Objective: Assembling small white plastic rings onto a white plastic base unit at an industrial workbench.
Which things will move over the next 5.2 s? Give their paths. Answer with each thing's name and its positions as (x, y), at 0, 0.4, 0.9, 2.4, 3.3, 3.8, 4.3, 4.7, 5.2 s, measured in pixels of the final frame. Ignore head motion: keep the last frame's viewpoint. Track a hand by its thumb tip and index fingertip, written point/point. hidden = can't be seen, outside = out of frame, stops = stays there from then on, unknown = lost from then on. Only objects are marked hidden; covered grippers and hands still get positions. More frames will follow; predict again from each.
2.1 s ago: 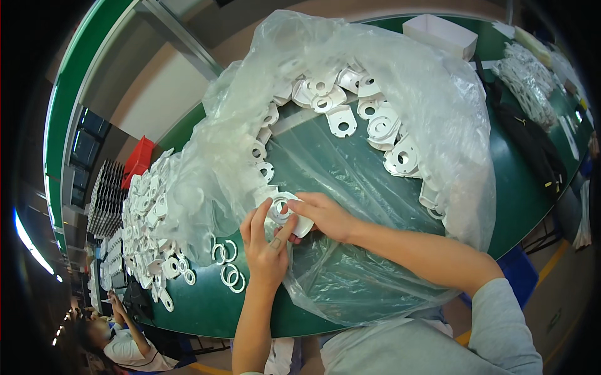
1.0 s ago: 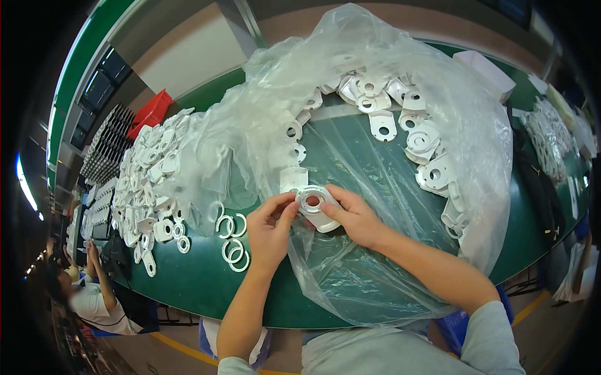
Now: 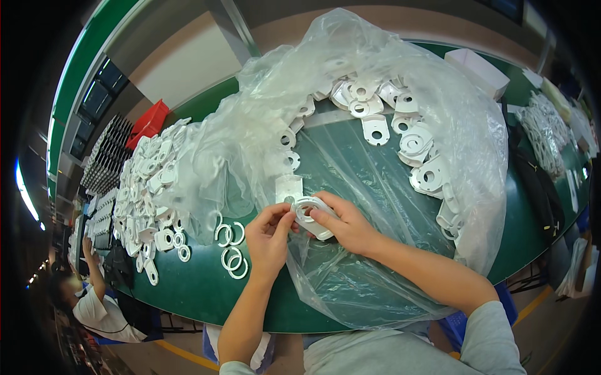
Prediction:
white plastic base plate: (315, 218) (312, 226) (315, 236) (163, 241) stops
white plastic base plate: (376, 130) (376, 130) (376, 130) (376, 130) (358, 144) (319, 196) (309, 201) (308, 204) (319, 197)
white round plastic insert: hidden hidden hidden (269, 257) (262, 246) (309, 200) (296, 205) (297, 207) (310, 189)
white C-shaped clip ring: (307, 209) (306, 213) (307, 227) hidden hidden hidden hidden hidden hidden
left hand: (292, 214)/(292, 207) (294, 219)/(295, 205) (296, 222)/(296, 217) (195, 235)/(192, 232) (266, 255)/(259, 238) (304, 222)/(308, 205) (281, 204)/(286, 198) (287, 209)/(289, 201) (242, 221)/(244, 215)
right hand: (313, 213)/(306, 210) (311, 212)/(304, 217) (309, 215)/(311, 229) (314, 193)/(311, 194) (347, 141)/(352, 125) (321, 179)/(320, 185) (310, 198)/(311, 193) (307, 203)/(307, 178) (316, 198)/(308, 187)

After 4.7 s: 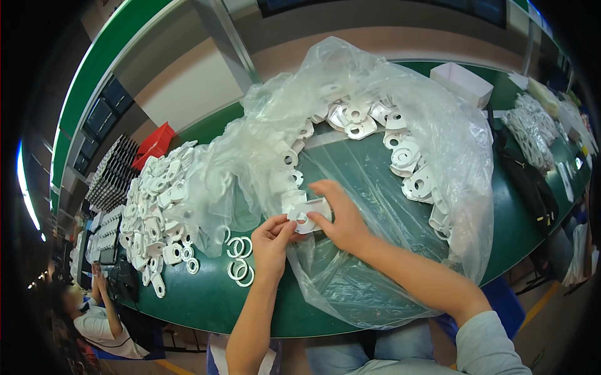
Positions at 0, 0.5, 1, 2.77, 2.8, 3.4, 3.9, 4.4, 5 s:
white round plastic insert: (300, 218) (311, 202) (307, 210) (309, 205) (309, 205) (306, 207) (308, 208) (308, 212) (307, 215)
white C-shaped clip ring: (235, 247) (228, 237) (221, 228) (307, 204) (307, 204) (306, 206) (308, 207) (306, 215) (308, 214)
left hand: (290, 223)/(292, 216) (249, 235)/(251, 229) (220, 229)/(218, 225) (296, 212)/(295, 201) (296, 213)/(295, 200) (294, 210)/(297, 205) (296, 214)/(299, 207) (300, 218)/(303, 210) (305, 221)/(304, 203)
right hand: (309, 215)/(308, 192) (317, 211)/(309, 201) (314, 211)/(308, 206) (316, 211)/(307, 202) (315, 211)/(306, 202) (313, 216)/(306, 204) (311, 210)/(306, 212) (309, 213)/(305, 224) (317, 197)/(307, 213)

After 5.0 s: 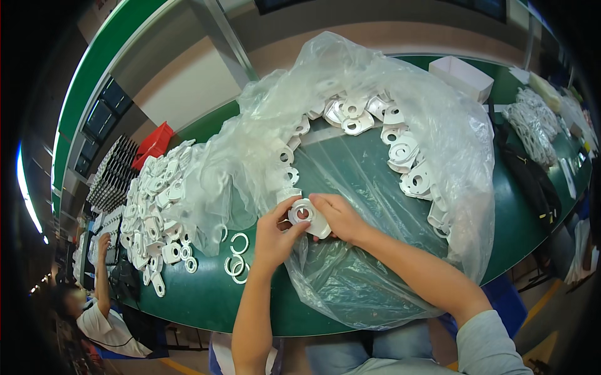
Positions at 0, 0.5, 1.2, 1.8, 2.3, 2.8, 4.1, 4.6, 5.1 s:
white plastic base plate: (310, 217) (211, 262) (173, 256) stops
white plastic base plate: (403, 150) (403, 150) (403, 150) hidden hidden (301, 220) (291, 235) (295, 232) (294, 230)
white round plastic insert: (302, 214) (202, 266) hidden hidden hidden hidden hidden hidden hidden
white round plastic insert: (186, 252) (186, 252) (202, 268) (217, 281) (212, 274) (262, 209) (281, 228) (288, 225) (286, 223)
white round plastic insert: (191, 264) (189, 266) (188, 267) (222, 271) stops
white C-shaped clip ring: (302, 213) (202, 266) hidden hidden hidden hidden hidden hidden hidden
white C-shaped clip ring: (234, 265) (234, 265) (234, 265) (234, 265) (234, 265) (234, 265) (234, 265) (234, 265) (225, 238)
left hand: (301, 219)/(299, 201) (195, 265)/(194, 259) (199, 263)/(185, 256) (224, 281)/(212, 268) (224, 278)/(207, 263) (270, 220)/(256, 200) (287, 217)/(277, 219) (265, 226)/(264, 223) (233, 239)/(229, 237)
right hand: (312, 195)/(303, 211) (315, 198)/(308, 217) (309, 206)/(306, 223) (362, 141)/(358, 140) (375, 131)/(368, 125) (298, 214)/(287, 205) (294, 231)/(281, 230) (295, 221)/(291, 231) (296, 213)/(290, 226)

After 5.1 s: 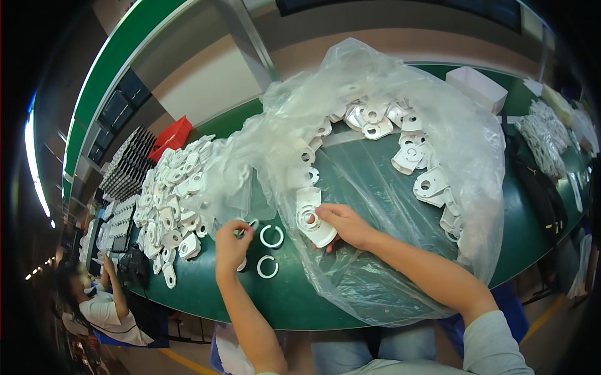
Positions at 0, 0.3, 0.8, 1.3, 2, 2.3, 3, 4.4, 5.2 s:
white plastic base plate: (407, 157) (407, 157) (407, 157) (407, 157) (407, 157) (407, 157) (407, 157) (407, 157) (371, 157)
white C-shaped clip ring: (247, 229) (259, 219) (303, 225) (307, 227) (309, 220) (311, 213) (314, 215) hidden hidden
left hand: (252, 232)/(248, 230) (250, 207)/(254, 206) (296, 212)/(295, 211) (304, 214)/(303, 213) (287, 210)/(291, 209) (297, 216)/(301, 214) (303, 220)/(305, 209) (212, 228)/(210, 221) (248, 257)/(245, 248)
right hand: (318, 209)/(311, 222) (318, 211)/(310, 222) (319, 238)/(304, 223) (315, 237)/(305, 228) (316, 230)/(307, 221) (316, 222)/(307, 212) (315, 214)/(310, 224) (320, 212)/(316, 226) (386, 163)/(389, 160)

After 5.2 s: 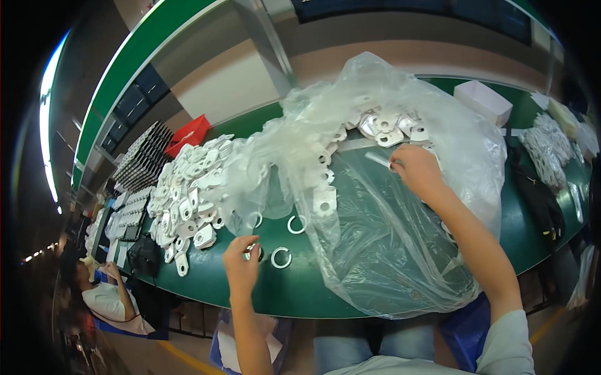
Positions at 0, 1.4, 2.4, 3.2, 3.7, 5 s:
white plastic base plate: (382, 161) (331, 228) (330, 219) (331, 220) (335, 219) (304, 234)
white round plastic insert: (254, 252) (327, 221) (327, 210) (328, 212) (333, 210) (294, 231)
white C-shaped clip ring: (297, 224) (297, 224) (321, 212) (322, 215) (328, 213) (294, 233)
left hand: (263, 248)/(261, 239) (291, 231)/(289, 217) (308, 209)/(308, 204) (305, 209)/(306, 204) (315, 213)/(318, 211) (285, 235)/(282, 223)
right hand: (396, 167)/(398, 165) (332, 221)/(325, 219) (336, 230)/(326, 210) (331, 225)/(327, 210) (333, 222)/(330, 208) (343, 205)/(335, 214)

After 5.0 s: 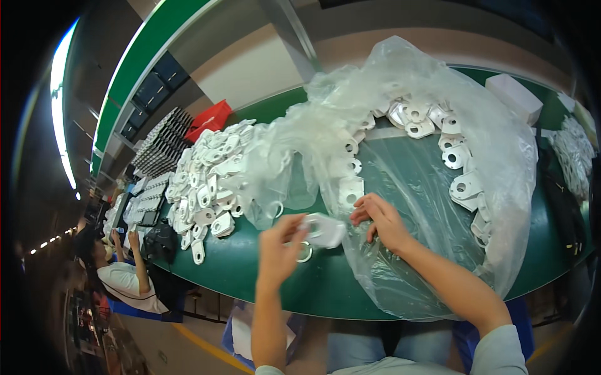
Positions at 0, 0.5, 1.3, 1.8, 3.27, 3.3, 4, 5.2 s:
white plastic base plate: (323, 231) (193, 189) hidden hidden hidden hidden hidden hidden
white plastic base plate: (455, 157) (455, 157) (455, 157) (455, 157) (455, 157) (455, 157) (455, 157) (441, 143)
left hand: (303, 230)/(300, 217) (194, 196)/(184, 189) (294, 144)/(295, 136) (285, 184)/(286, 180) (269, 171)/(268, 161) (275, 165)/(273, 156) (276, 216)/(268, 202) (268, 218)/(266, 210)
right hand: (366, 201)/(357, 210) (359, 206)/(351, 219) (352, 219)/(347, 228) (353, 216)/(349, 225) (447, 193)/(444, 182) (445, 195)/(441, 185) (401, 225)/(395, 223) (445, 154)/(448, 154)

